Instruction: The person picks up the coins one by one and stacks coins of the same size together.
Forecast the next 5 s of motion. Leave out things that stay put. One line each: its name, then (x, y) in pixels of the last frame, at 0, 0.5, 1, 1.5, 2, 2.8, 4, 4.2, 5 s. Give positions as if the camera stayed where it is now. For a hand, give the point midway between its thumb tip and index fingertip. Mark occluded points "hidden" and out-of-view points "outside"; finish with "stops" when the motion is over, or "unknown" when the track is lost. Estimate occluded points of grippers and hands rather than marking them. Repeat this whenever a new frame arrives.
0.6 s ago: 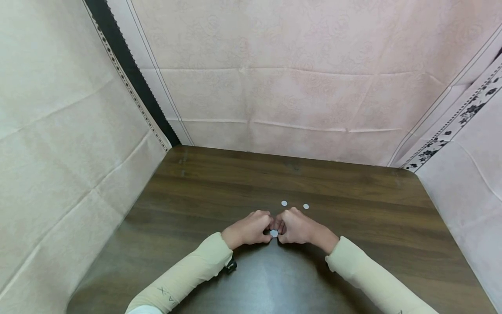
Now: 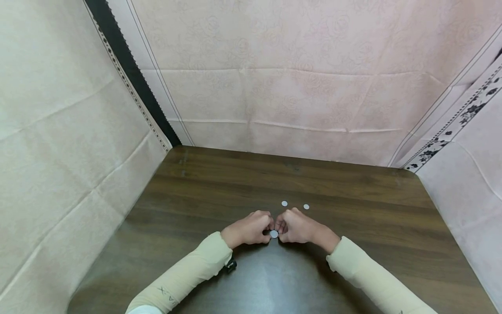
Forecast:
right hand: (278, 235) (277, 235) (277, 235) (277, 235) (277, 235) (275, 235) (283, 209) (283, 205) (285, 203)

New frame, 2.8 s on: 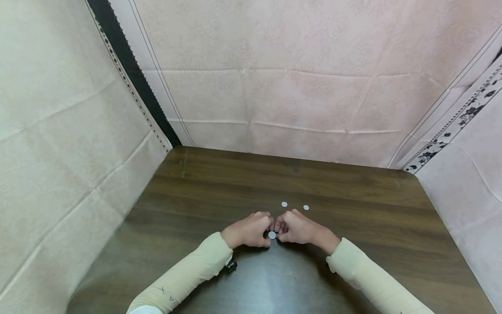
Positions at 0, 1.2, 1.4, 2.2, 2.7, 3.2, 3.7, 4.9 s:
small silver coin: (284, 204) (284, 204) (284, 204) (283, 205) (283, 205) (283, 205) (287, 206) (291, 232)
right hand: (275, 236) (283, 210) (283, 205) (285, 203) (282, 208) (285, 208) (289, 209) (295, 235)

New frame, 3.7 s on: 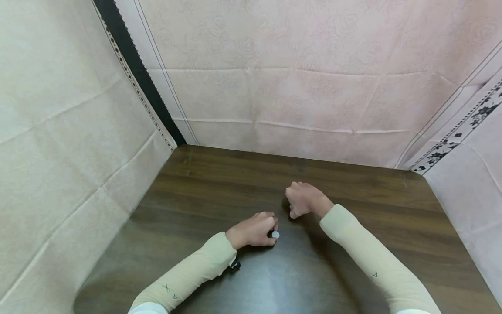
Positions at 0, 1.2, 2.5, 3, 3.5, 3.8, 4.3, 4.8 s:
small silver coin: (291, 207) (296, 233) (295, 237) stops
left hand: (273, 237) (273, 237) (277, 237) (289, 240) stops
right hand: (294, 209) (299, 235) (299, 238) (302, 239) (304, 232) (311, 216) (310, 207) (312, 211)

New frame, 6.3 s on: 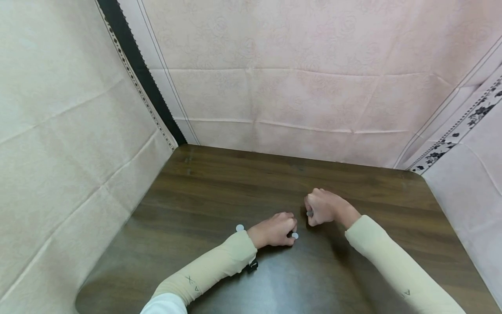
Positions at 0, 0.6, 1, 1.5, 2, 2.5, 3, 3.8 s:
small silver coin: (310, 213) (305, 229) (300, 234) (298, 235) stops
right hand: (314, 214) (309, 229) (304, 236) (299, 237) stops

